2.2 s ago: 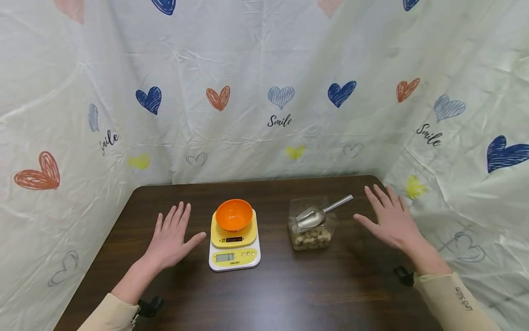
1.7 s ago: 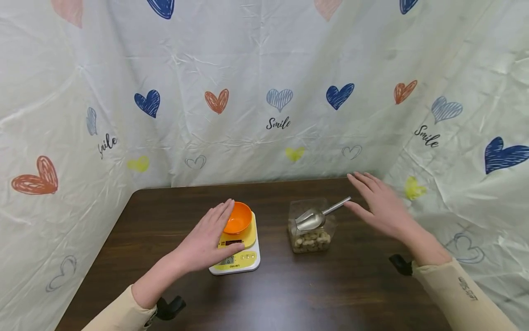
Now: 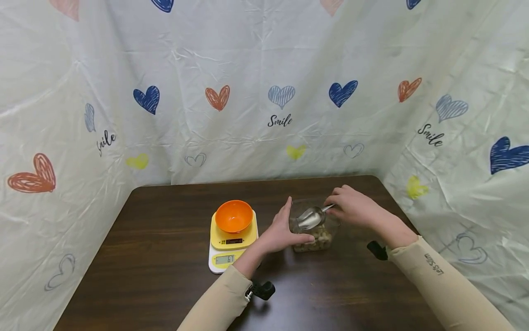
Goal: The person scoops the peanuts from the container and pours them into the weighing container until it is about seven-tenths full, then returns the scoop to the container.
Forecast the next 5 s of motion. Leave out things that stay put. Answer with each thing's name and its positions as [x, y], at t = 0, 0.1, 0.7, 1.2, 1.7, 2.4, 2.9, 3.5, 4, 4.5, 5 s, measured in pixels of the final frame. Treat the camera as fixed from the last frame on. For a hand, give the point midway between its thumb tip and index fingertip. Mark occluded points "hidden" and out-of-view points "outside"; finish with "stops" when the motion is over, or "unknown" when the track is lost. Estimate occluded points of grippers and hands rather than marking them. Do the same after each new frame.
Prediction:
metal scoop: [315, 216] [315, 216] [322, 206] [318, 209] [319, 211] [318, 221] [315, 220] [317, 217] [316, 216] [318, 213] [319, 209]
right hand: [334, 212] [334, 212] [341, 196] [334, 200] [332, 201] [333, 215] [331, 215] [332, 212] [332, 210] [332, 207] [336, 203]

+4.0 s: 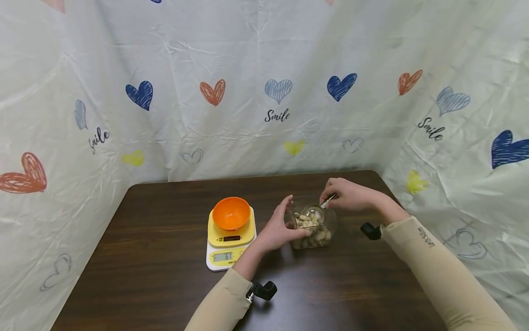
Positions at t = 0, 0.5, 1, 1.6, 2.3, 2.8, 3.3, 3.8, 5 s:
metal scoop: [314, 213] [316, 210] [317, 206] [317, 206] [320, 203] [326, 200] [327, 200] [325, 198] [315, 196]
scoopful of peanuts: [305, 220] [306, 219] [308, 215] [307, 215] [311, 212] [318, 206] [317, 206] [314, 201] [304, 198]
left hand: [308, 212] [308, 213] [308, 213] [308, 213] [308, 213] [308, 213] [305, 213] [282, 217] [215, 218]
right hand: [331, 207] [331, 204] [334, 200] [333, 199] [338, 196] [346, 193] [347, 194] [348, 194] [344, 193]

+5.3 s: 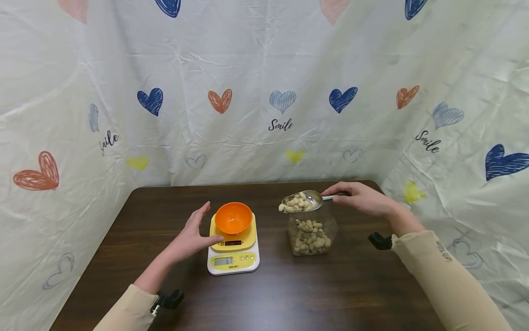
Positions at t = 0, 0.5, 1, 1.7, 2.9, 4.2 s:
metal scoop: [308, 200] [285, 198] [272, 198] [264, 198] [263, 195] [326, 207]
scoopful of peanuts: [296, 203] [274, 201] [261, 202] [255, 202] [234, 223] [234, 223]
left hand: [223, 221] [229, 220] [230, 220] [233, 220] [233, 217] [308, 219]
right hand: [335, 197] [313, 194] [299, 193] [290, 192] [289, 186] [351, 197]

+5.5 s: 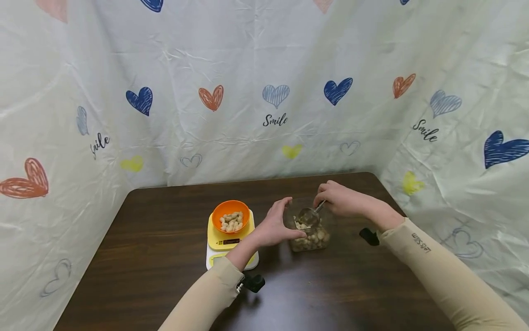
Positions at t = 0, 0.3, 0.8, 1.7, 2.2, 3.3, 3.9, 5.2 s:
metal scoop: [309, 216] [309, 218] [314, 214] [317, 210] [318, 210] [324, 206] [326, 204] [313, 196]
scoopful of peanuts: hidden hidden [305, 221] [305, 218] [306, 218] [310, 213] [312, 210] [299, 199]
right hand: [327, 207] [326, 210] [335, 205] [340, 201] [340, 202] [348, 197] [351, 197] [342, 192]

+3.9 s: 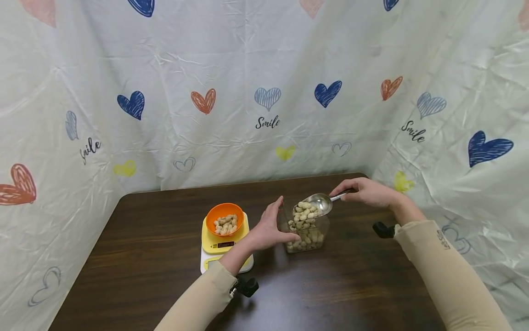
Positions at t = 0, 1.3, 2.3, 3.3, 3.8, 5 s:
metal scoop: [318, 204] [306, 196] [282, 196] [261, 199] [251, 201] [291, 189]
scoopful of peanuts: [305, 211] [292, 200] [268, 200] [249, 204] [240, 208] hidden
left hand: [298, 216] [228, 223] [216, 221] [222, 222] [224, 223] [263, 215]
right hand: [343, 197] [334, 192] [310, 193] [288, 193] [275, 193] [320, 183]

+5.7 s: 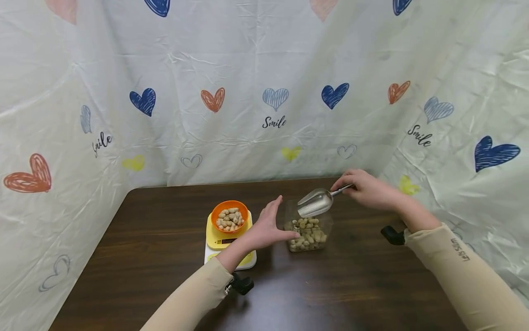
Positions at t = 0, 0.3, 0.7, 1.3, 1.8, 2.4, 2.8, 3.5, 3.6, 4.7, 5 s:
metal scoop: [318, 201] [316, 204] [312, 212] [309, 219] [310, 220] [311, 219] [312, 219] [319, 216] [319, 216] [317, 214] [318, 209]
right hand: [346, 191] [340, 195] [332, 200] [328, 208] [329, 209] [329, 209] [331, 208] [343, 206] [342, 206] [340, 203] [343, 202]

